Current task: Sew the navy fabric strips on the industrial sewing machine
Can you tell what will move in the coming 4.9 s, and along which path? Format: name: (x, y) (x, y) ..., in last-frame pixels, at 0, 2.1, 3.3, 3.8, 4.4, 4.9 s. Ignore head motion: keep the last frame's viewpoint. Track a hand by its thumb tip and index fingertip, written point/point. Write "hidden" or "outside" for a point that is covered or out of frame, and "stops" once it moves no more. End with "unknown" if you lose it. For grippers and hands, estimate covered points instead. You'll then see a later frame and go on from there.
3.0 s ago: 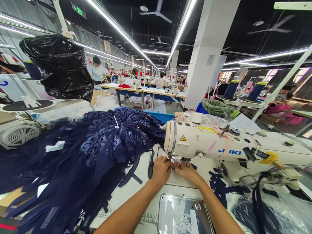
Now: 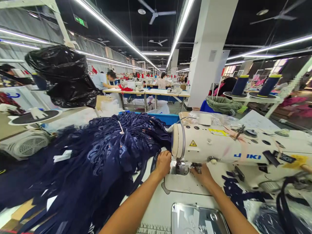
tied bundle of navy fabric strips: (100, 156) (100, 156) (100, 156) (100, 156) (93, 155) (86, 157)
navy fabric strip: (157, 156) (157, 167) (157, 167) (157, 167) hidden hidden
right hand: (192, 167)/(191, 170) (198, 165)/(198, 161) (198, 167)/(197, 167) (197, 165)/(198, 166) (197, 175)/(195, 172) (160, 157)/(163, 152)

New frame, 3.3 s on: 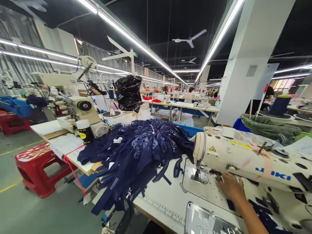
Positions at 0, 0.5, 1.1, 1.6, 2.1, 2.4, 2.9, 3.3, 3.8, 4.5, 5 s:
tied bundle of navy fabric strips: (141, 146) (141, 146) (136, 142) (133, 142) (129, 149) (136, 143) (140, 146) stops
navy fabric strip: hidden hidden (175, 175) (177, 176) (184, 177) (188, 178) (196, 179) (197, 174) (199, 180) stops
right hand: (220, 178)/(219, 179) (218, 176)/(219, 179) (217, 185)/(215, 182) (182, 157)/(185, 155) (179, 150)/(177, 151) (179, 157)/(177, 152) (210, 176)/(208, 176) (209, 180)/(205, 178) (208, 183)/(209, 184) (202, 178)/(202, 182) (203, 177)/(202, 181)

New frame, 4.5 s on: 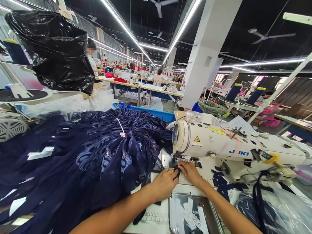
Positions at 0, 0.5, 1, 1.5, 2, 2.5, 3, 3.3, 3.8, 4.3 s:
left hand: (173, 184)/(177, 181) (173, 183)/(176, 181) (173, 183)/(177, 180) (174, 181)/(179, 178) (175, 181)/(176, 175) (176, 178)/(174, 175) (174, 172)/(172, 171) (176, 174)/(174, 166) (177, 178)/(175, 167) (174, 183)/(176, 169)
right hand: (179, 166)/(178, 170) (179, 165)/(178, 168) (182, 171)/(176, 170) (183, 173)/(176, 170) (183, 173)/(176, 171) (184, 171)/(177, 168) stops

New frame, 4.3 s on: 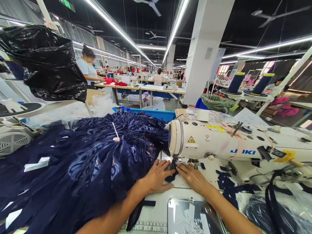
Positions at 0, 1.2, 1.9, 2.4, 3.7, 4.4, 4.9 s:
navy fabric strip: (171, 174) (173, 171) (174, 169) (172, 167) (173, 165) stops
left hand: (173, 188)/(176, 172) (177, 183)/(178, 168) (175, 178)/(178, 171) (166, 170)/(169, 171) (165, 179)/(175, 173) (165, 171)/(175, 169) (168, 165)/(173, 164)
right hand: (184, 173)/(176, 168) (186, 171)/(177, 164) (184, 170)/(177, 164) (180, 174)/(175, 169) (180, 174)/(175, 172) (180, 173)/(175, 168) (181, 161)/(176, 160)

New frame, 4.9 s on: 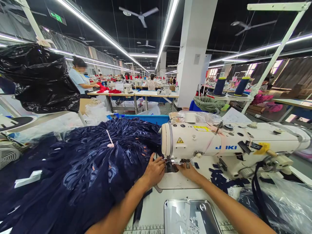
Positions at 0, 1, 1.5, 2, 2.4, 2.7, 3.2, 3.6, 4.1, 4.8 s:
navy fabric strip: (167, 166) (167, 167) (167, 167) (161, 159) (143, 181) hidden hidden hidden hidden hidden
navy fabric strip: hidden hidden hidden hidden (154, 195) (154, 195) (174, 182) (167, 169) (167, 174) (166, 177)
left hand: (164, 168)/(168, 166) (162, 168)/(167, 165) (162, 166)/(168, 162) (156, 173)/(162, 169) (143, 195)/(147, 195) (144, 188)/(147, 197) (170, 179)/(166, 188) (164, 176)/(168, 180) (163, 188)/(171, 186) (163, 189)/(168, 190)

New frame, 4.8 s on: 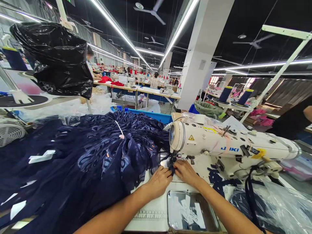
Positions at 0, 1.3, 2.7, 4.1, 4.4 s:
navy fabric strip: (171, 169) (172, 167) (173, 164) (173, 161) (173, 161)
left hand: (167, 180)/(170, 182) (167, 179)/(172, 180) (171, 176)/(174, 175) (171, 171)/(175, 170) (165, 167)/(171, 166)
right hand: (178, 169)/(174, 171) (176, 167)/(175, 170) (179, 168)/(173, 167) (179, 165)/(174, 162) (177, 168)/(172, 166)

